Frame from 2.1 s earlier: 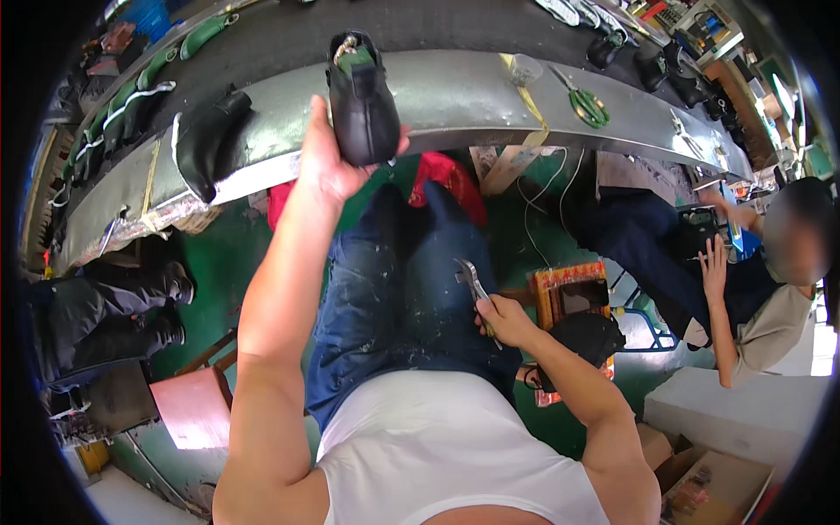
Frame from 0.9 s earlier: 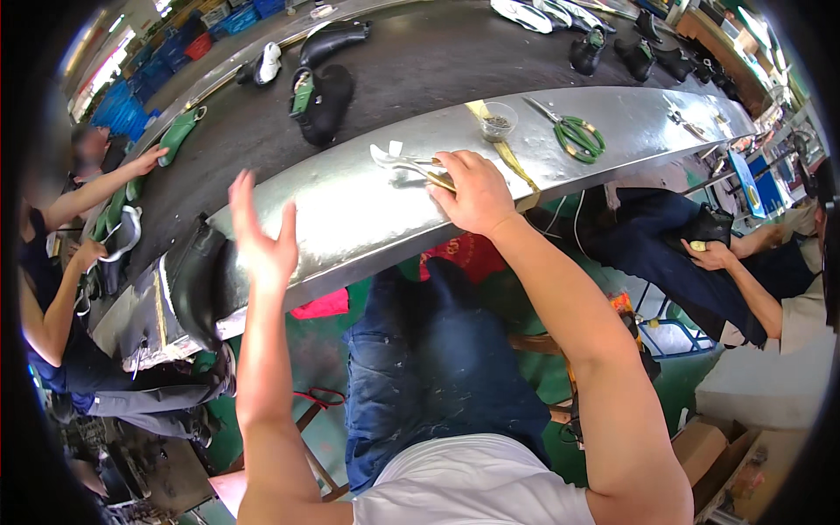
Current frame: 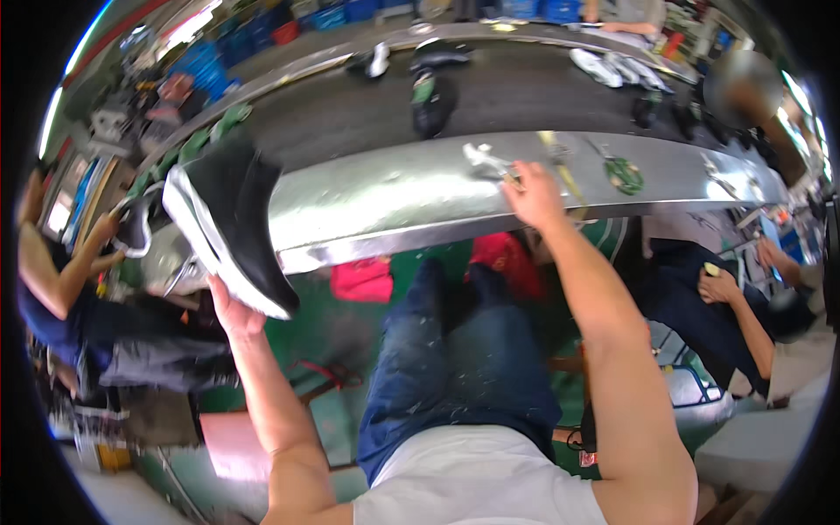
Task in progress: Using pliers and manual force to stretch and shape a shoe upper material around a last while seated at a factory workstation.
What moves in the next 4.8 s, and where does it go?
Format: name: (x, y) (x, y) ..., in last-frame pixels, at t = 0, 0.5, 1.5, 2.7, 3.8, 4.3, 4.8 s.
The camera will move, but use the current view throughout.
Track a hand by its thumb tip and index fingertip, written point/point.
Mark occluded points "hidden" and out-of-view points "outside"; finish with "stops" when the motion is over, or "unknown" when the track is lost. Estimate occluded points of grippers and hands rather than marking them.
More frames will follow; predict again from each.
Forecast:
metal lasting pliers: (493, 164) (490, 167) (500, 309) (496, 368) (494, 355) (512, 329) (524, 331)
black ankle boot on a last: (231, 226) (465, 354) (471, 357) (469, 357) (465, 363) (468, 360) (474, 360)
left hand: (208, 278)/(234, 248) (464, 372)/(454, 341) (471, 349)/(466, 296) (467, 327)/(461, 288) (467, 328)/(473, 307) (474, 321)/(476, 301) (456, 359)/(459, 344)
right hand: (506, 185)/(516, 166) (498, 186)/(511, 167) (489, 354)/(502, 325) (498, 388)/(490, 388) (500, 380)/(508, 375) (512, 356)/(511, 357) (516, 352)/(517, 358)

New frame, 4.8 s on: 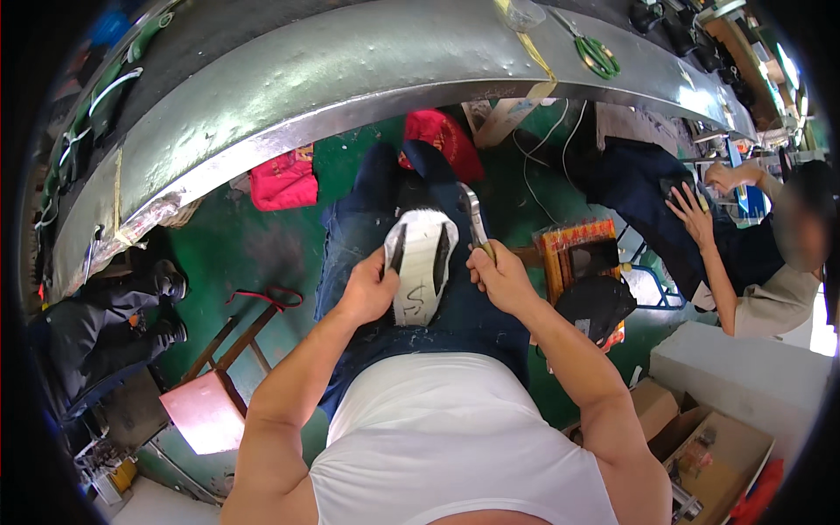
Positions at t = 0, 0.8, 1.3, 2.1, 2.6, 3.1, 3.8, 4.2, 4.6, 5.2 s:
metal lasting pliers: (478, 228) (489, 235) (493, 239) (642, 111) (472, 271) (443, 241) (468, 268) (471, 281) (471, 273) (477, 278)
black ankle boot on a last: (420, 265) (411, 248) (395, 248) (394, 264) (425, 261) (429, 271) (445, 262) stops
left hand: (399, 268)/(400, 248) (410, 301)/(393, 261) (374, 207)/(362, 157) (414, 189)/(406, 189) (397, 255)/(398, 241) (400, 262)/(400, 249) (425, 260)/(418, 246) (417, 287)/(417, 273) (428, 291)/(429, 287) (428, 273)/(419, 236)
right hand: (471, 255)/(471, 260) (485, 240)/(476, 253) (489, 240)/(476, 250) (624, 113)/(619, 121) (478, 305)/(480, 308) (448, 273)/(449, 274) (471, 290)/(467, 297) (498, 304)/(499, 285) (507, 296)/(519, 286) (500, 287)/(495, 272)

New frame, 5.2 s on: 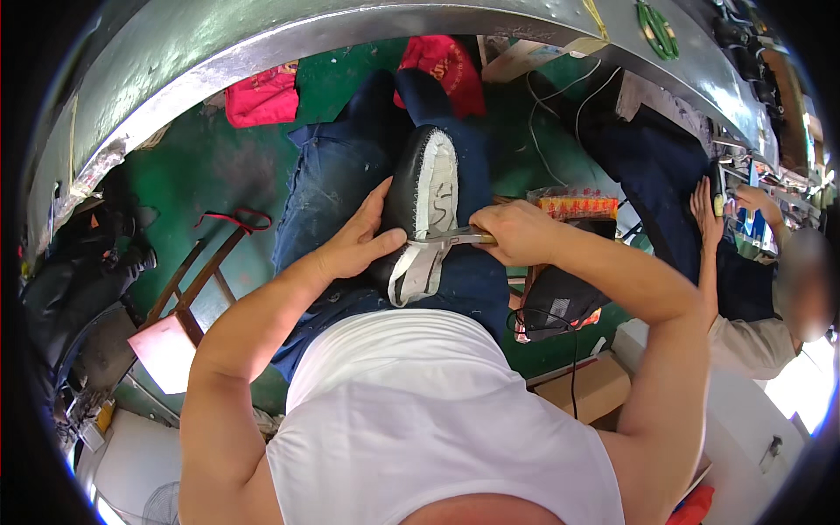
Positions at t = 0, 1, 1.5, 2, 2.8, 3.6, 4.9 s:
metal lasting pliers: (457, 238) (460, 239) (454, 228) (448, 167) (434, 249) (446, 272) (490, 219)
black ankle boot on a last: (424, 214) (427, 212) (420, 210) (422, 214) (412, 202) (415, 205) (421, 194)
left hand: (400, 228)/(397, 179) (420, 244)/(395, 164) (402, 225)/(410, 175) (410, 224)/(416, 176) (421, 207)/(399, 148) (399, 248)/(367, 188) (407, 265)/(387, 209)
right hand: (480, 253)/(478, 233) (487, 258)/(485, 214) (456, 255)/(451, 260) (464, 186)/(469, 207) (457, 275)/(467, 243) (459, 293)/(472, 294) (495, 225)/(473, 238)

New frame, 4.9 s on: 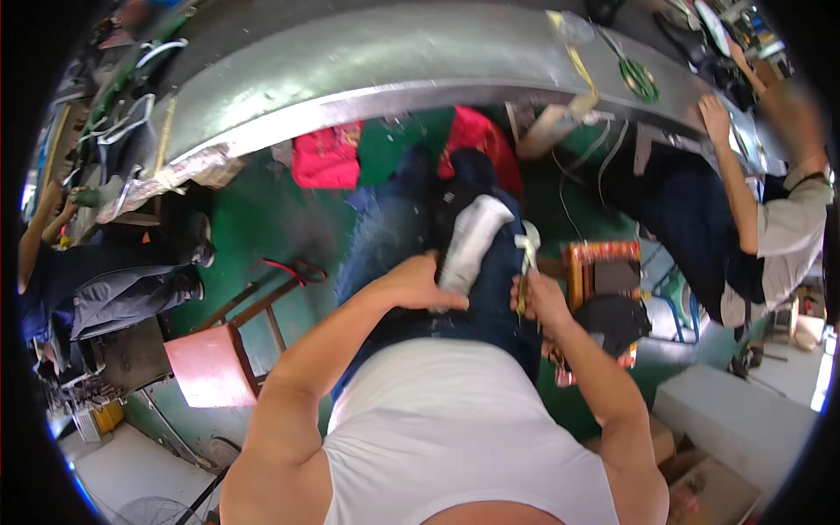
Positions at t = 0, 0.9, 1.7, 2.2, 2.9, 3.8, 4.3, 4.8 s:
metal lasting pliers: (528, 262) (486, 284) (483, 256) (458, 267) (484, 246) (465, 233) (515, 199) (495, 200)
black ankle boot on a last: (470, 240) (459, 250) (465, 249) (445, 238) (451, 245) (454, 244) (457, 234) (455, 224)
left hand: (458, 299)/(440, 256) (459, 287)/(422, 245) (459, 282)/(437, 242) (414, 229)/(418, 228) (444, 254)/(440, 218) (440, 264)/(417, 237) (448, 251)/(427, 212) (442, 289)/(434, 208)
right hand: (532, 266)/(514, 282) (512, 307)/(498, 279) (515, 280)/(519, 263) (476, 289)/(479, 276) (499, 269)/(504, 259) (473, 255)/(488, 259) (509, 200)/(489, 216) (476, 226)/(476, 214)

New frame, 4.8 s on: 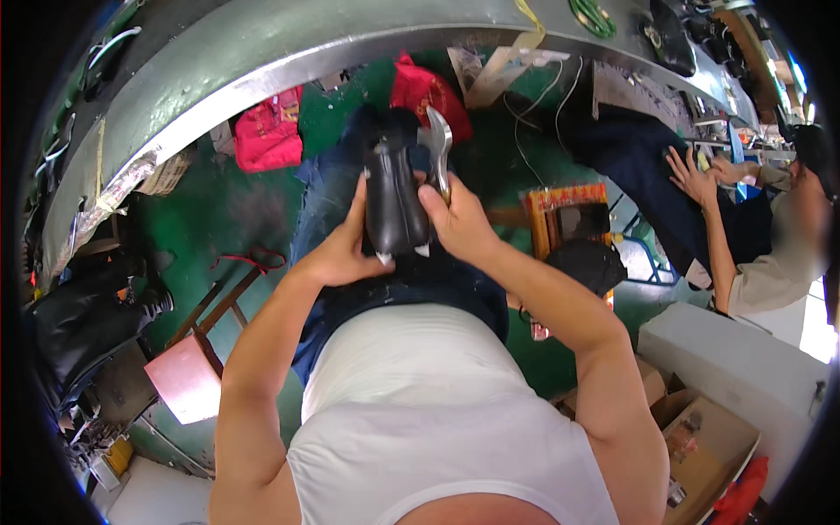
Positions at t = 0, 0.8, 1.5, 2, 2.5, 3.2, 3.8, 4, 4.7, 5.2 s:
metal lasting pliers: (440, 157) outside (433, 6) (437, 13) (443, 36) (430, 24) (461, 157) (449, 177) (335, 143) (263, 88)
black ankle boot on a last: (395, 190) outside outside outside outside outside outside outside hidden hidden
black ankle boot on a last: hidden outside outside outside outside outside (236, 39) (227, 50) (196, 65) (196, 69)
left hand: (395, 260)/(375, 175) (192, 70)/(223, 42) outside outside outside outside (183, 98)/(199, 116) (135, 115)/(158, 124) outside/(208, 21) outside/(208, 19)
right hand: (421, 189)/(422, 175) (455, 9)/outside (449, 12)/outside (457, 25)/(466, 4) (462, 45)/(469, 20) (453, 28)/(461, 6) (470, 152)/(455, 173) (444, 203)/(439, 200) (335, 174)/(343, 182) (247, 87)/(238, 113)

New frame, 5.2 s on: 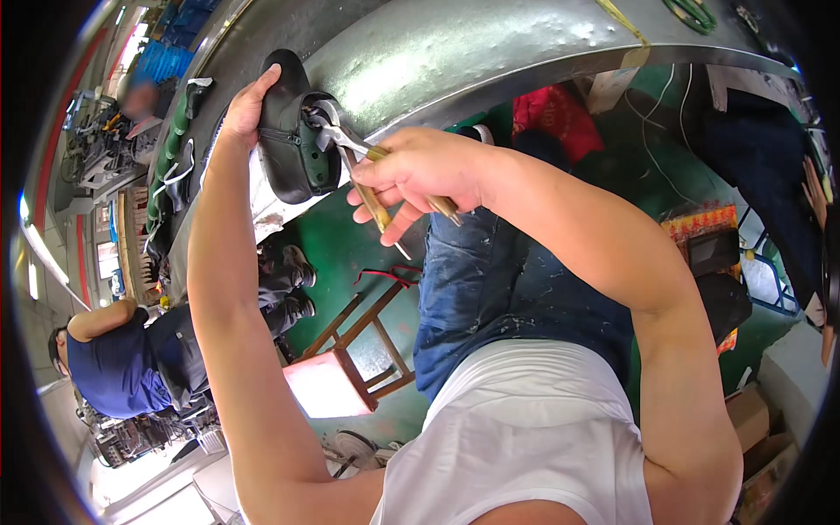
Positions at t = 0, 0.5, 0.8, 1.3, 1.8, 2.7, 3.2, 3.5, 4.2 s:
metal lasting pliers: (367, 164) (384, 147) (406, 158) (410, 173) (395, 170) (421, 182) (394, 191) (394, 190) (406, 190)
black ankle boot on a last: (297, 131) (307, 129) (313, 127) (310, 133) (304, 133) (308, 137) (315, 135) stops
left hand: (275, 64)/(290, 78) (296, 57)/(293, 74) (314, 57)/(300, 69) (310, 61)/(294, 74) (303, 58)/(293, 71) (300, 60)/(293, 72) (309, 59)/(292, 69) (315, 57)/(290, 66) (319, 57)/(286, 63)
right hand: (350, 171)/(350, 189) (381, 143)/(364, 181) (408, 159)/(389, 182) (404, 190)/(409, 211) (387, 180)/(378, 199) (423, 206)/(432, 222) (390, 224)/(392, 231) (381, 213)/(395, 236) (394, 228)/(404, 239)

